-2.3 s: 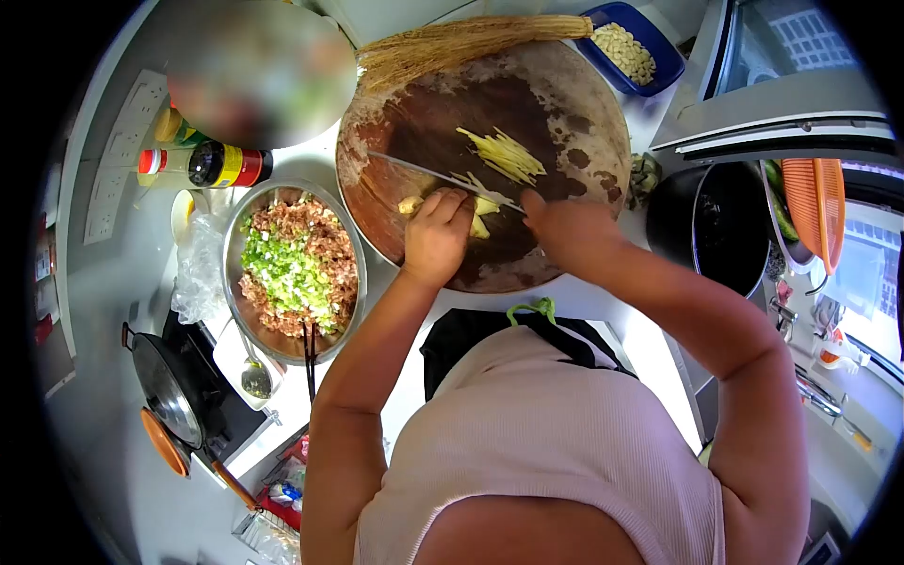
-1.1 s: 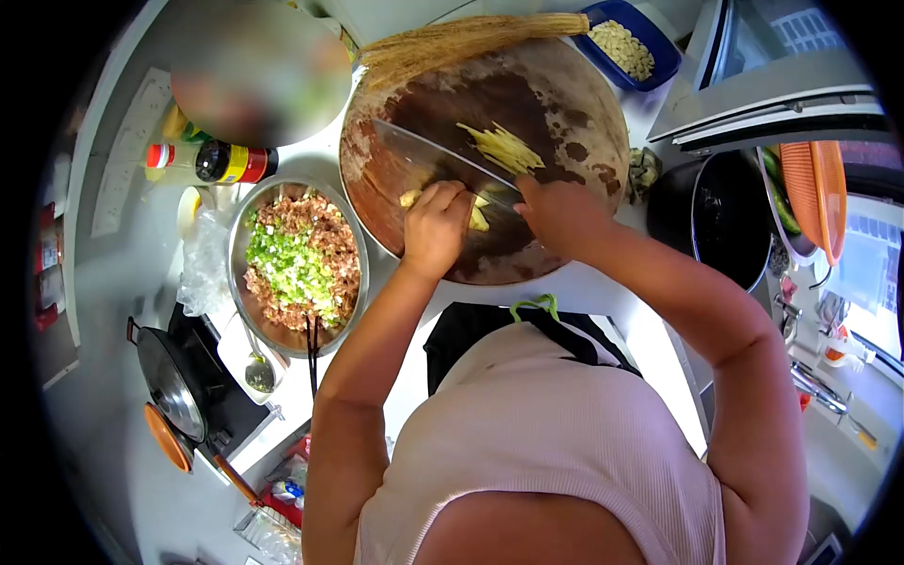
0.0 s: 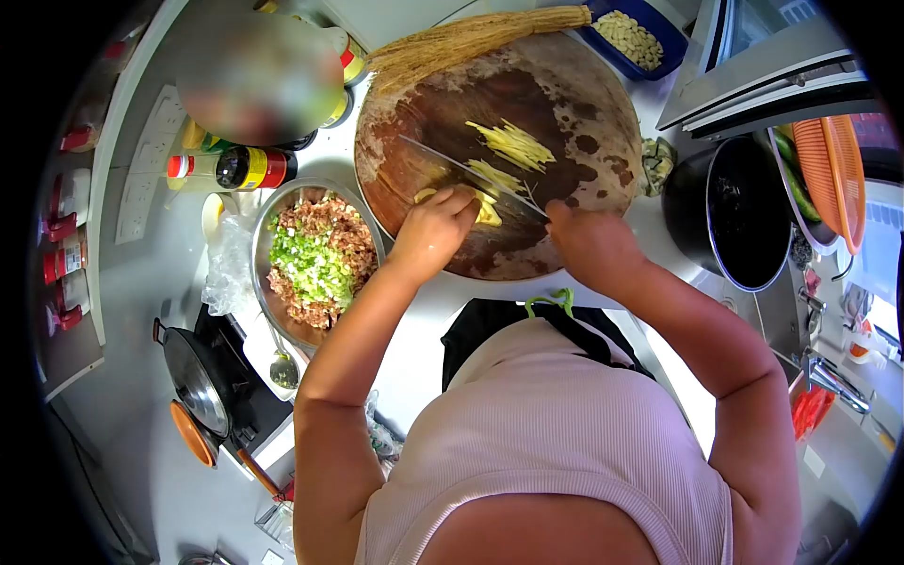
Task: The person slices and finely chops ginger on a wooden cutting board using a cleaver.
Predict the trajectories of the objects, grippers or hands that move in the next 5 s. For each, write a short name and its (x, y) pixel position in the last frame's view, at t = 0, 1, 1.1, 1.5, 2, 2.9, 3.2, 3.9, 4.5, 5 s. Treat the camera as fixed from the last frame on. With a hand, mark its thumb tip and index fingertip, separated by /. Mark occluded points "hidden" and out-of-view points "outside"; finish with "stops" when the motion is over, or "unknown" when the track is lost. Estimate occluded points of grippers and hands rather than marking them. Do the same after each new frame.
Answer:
steel cleaver with red handle: (475, 177) (454, 168) (461, 172) (459, 170) (461, 191) (456, 184) (452, 182) (443, 174) (452, 186) (430, 175)
left hand: (462, 223)/(471, 206) (460, 222)/(472, 203) (460, 222)/(472, 203) (463, 222)/(474, 203) (462, 228)/(471, 212) (460, 228)/(469, 211) (460, 228)/(469, 211) (457, 229)/(463, 213) (454, 225)/(461, 211) (449, 224)/(452, 215)
right hand: (557, 233)/(562, 223) (533, 219)/(539, 205) (544, 226)/(545, 209) (536, 223)/(544, 211) (553, 243)/(559, 233) (533, 235)/(547, 223) (526, 234)/(541, 221) (513, 226)/(528, 215) (527, 237)/(535, 224) (503, 227)/(519, 217)

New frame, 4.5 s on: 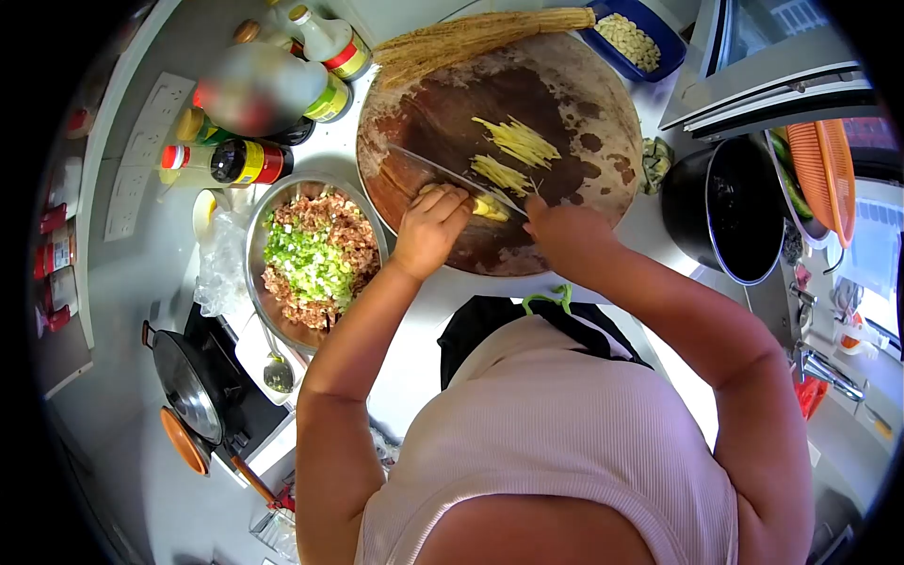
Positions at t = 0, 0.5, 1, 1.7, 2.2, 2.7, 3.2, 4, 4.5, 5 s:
steel cleaver with red handle: (460, 181) (438, 169) (442, 171) (448, 177) (443, 175) (451, 176) (450, 179) (430, 172) (437, 149) (465, 153)
small ginger chunk: (428, 189) (428, 189) (428, 189) (428, 189) (428, 189) (428, 189) (428, 189) (428, 189) (428, 189) (427, 156)
left hand: (461, 221)/(469, 206) (456, 219)/(460, 210) (457, 218)/(458, 209) (456, 219)/(457, 212) (455, 216)/(455, 209) (453, 217)/(454, 210) (444, 217)/(449, 210) (442, 218)/(448, 210) (444, 220)/(448, 210) (427, 172)/(419, 161)
right hand: (536, 232)/(543, 220) (512, 222)/(527, 213) (515, 217)/(530, 206) (522, 228)/(537, 214) (514, 227)/(532, 214) (525, 232)/(537, 220) (519, 231)/(533, 217) (498, 223)/(514, 211) (499, 209)/(512, 196) (528, 221)/(542, 207)

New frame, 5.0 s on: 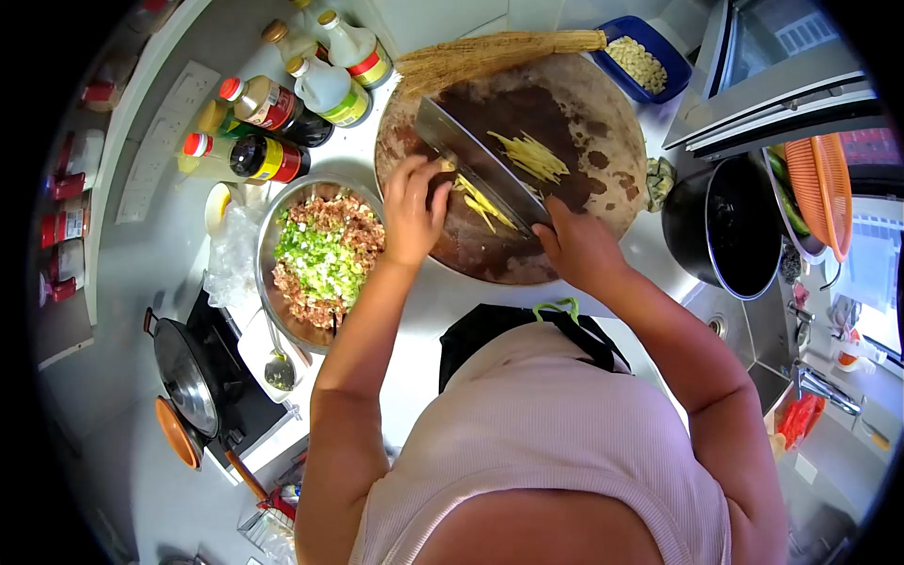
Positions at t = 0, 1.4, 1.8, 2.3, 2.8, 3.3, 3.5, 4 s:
steel cleaver with red handle: (480, 164) (518, 178) (509, 180) (484, 161) (493, 167) (493, 174) (486, 173) (476, 159)
small ginger chunk: (444, 165) (420, 185) stops
left hand: (444, 180)/(437, 168) (484, 210)/(497, 197) (486, 211)/(494, 200) stops
right hand: (537, 231)/(550, 218) (577, 239)/(583, 224) (578, 244)/(584, 231) (546, 219)/(560, 207) (556, 222)/(568, 207) (564, 231)/(574, 216) (553, 225)/(564, 214) (537, 217)/(548, 203)

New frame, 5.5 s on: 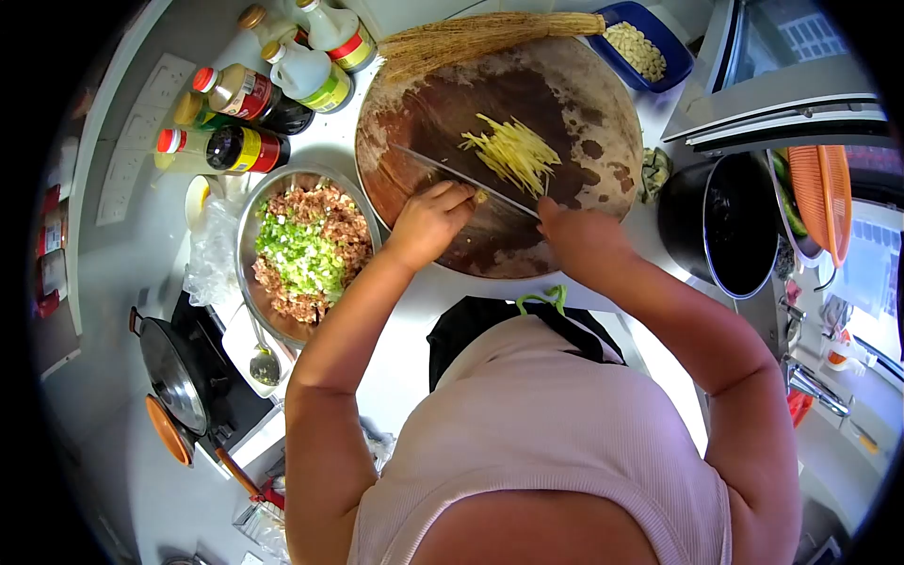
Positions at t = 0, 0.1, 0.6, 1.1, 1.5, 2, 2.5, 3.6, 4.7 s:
steel cleaver with red handle: (469, 182) (466, 169) (464, 174) (455, 171) (465, 172) (447, 164) (464, 145) (492, 226) (498, 255)
left hand: (461, 219)/(467, 207) (460, 218)/(467, 207) (459, 217)/(463, 208) (460, 220)/(468, 208) (462, 219)/(466, 208) (460, 221)/(463, 212) (454, 214)/(463, 201) (484, 197)/(496, 184) (486, 110)/(509, 99)
right hand: (548, 230)/(556, 219) (544, 225)/(553, 213) (539, 228)/(552, 217) (530, 227)/(544, 215) (538, 228)/(550, 215) (518, 222)/(529, 212) (536, 209)/(549, 198) (552, 261)/(557, 247) (589, 287)/(594, 284)

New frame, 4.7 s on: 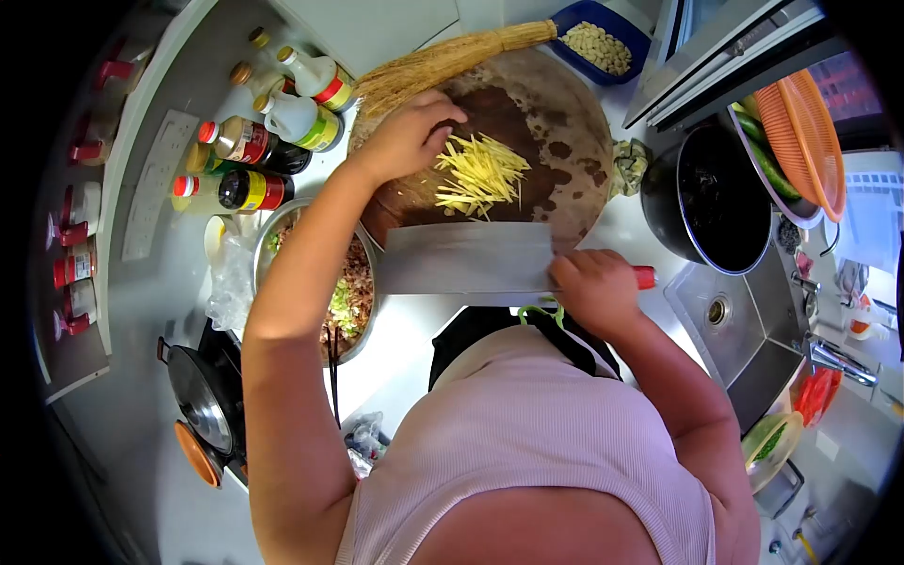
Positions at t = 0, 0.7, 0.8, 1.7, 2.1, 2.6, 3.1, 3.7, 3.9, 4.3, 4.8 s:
steel cleaver with red handle: (470, 258) (589, 201) (586, 195) (607, 176) (591, 170) (579, 181) (571, 175) (583, 174) (587, 173) (587, 165) (564, 154)
bunch of yellow ginger strips: (480, 172) (478, 193) (475, 189) (451, 182) (451, 182) (451, 182) (451, 182) (456, 182) (470, 173) stops
left hand: (445, 131)/(464, 117) (493, 220)/(491, 173) (493, 206)/(482, 170) (504, 209)/(509, 187) (454, 174)/(462, 151) (434, 135)/(447, 125) (426, 170)/(428, 166) (547, 239)/(521, 174) (502, 196)/(468, 146) (483, 194)/(430, 153) (487, 191)/(434, 157)
right hand: (563, 279)/(565, 276) (627, 274)/(636, 277) (622, 269)/(632, 272) (630, 261)/(642, 267) (623, 257)/(634, 263) (615, 264)/(624, 272) (610, 259)/(623, 268) (618, 256)/(630, 263) (624, 255)/(636, 263) (631, 247)/(644, 252) (609, 235)/(624, 240)

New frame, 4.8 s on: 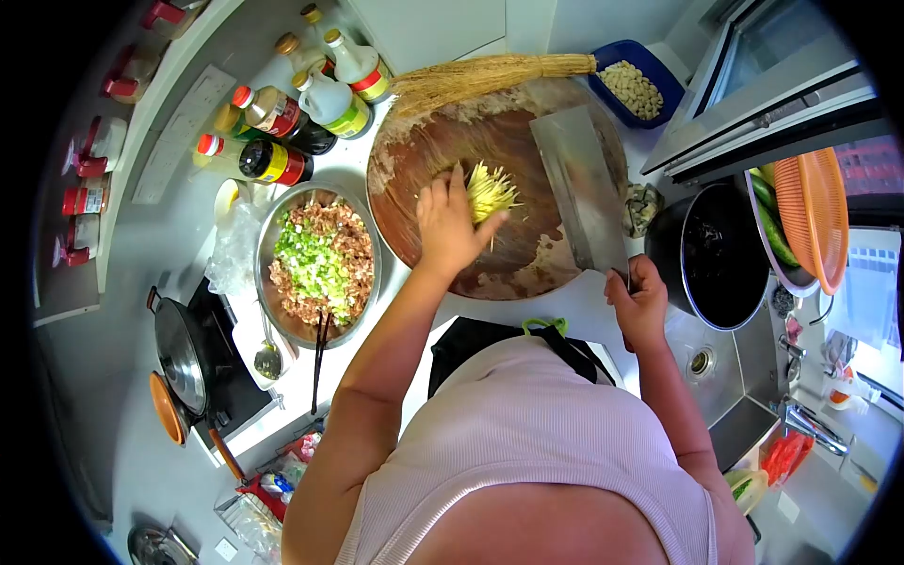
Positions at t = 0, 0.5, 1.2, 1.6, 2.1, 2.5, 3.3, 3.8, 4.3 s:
steel cleaver with red handle: (581, 189) (547, 176) (567, 177) (582, 186) (571, 186) (560, 185) (541, 192) (510, 190) (500, 170)
bunch of yellow ginger strips: (486, 194) (488, 200) (485, 206) (485, 206) (497, 206) (493, 204) (494, 201) (494, 211) (499, 200)
left hand: (501, 211)/(457, 168) (481, 188)/(473, 165) (503, 168)/(504, 164) (483, 154)/(485, 148) (498, 190)/(489, 177) (517, 214)/(505, 185) (502, 197)/(499, 187) stops
right hand: (609, 274)/(622, 281) (598, 244)/(600, 228) (602, 252)/(607, 243) (612, 265)/(616, 258) (604, 262)/(608, 254) (599, 262)/(603, 256) (598, 262)/(599, 253) (589, 256)/(589, 247) (583, 240)/(580, 220)

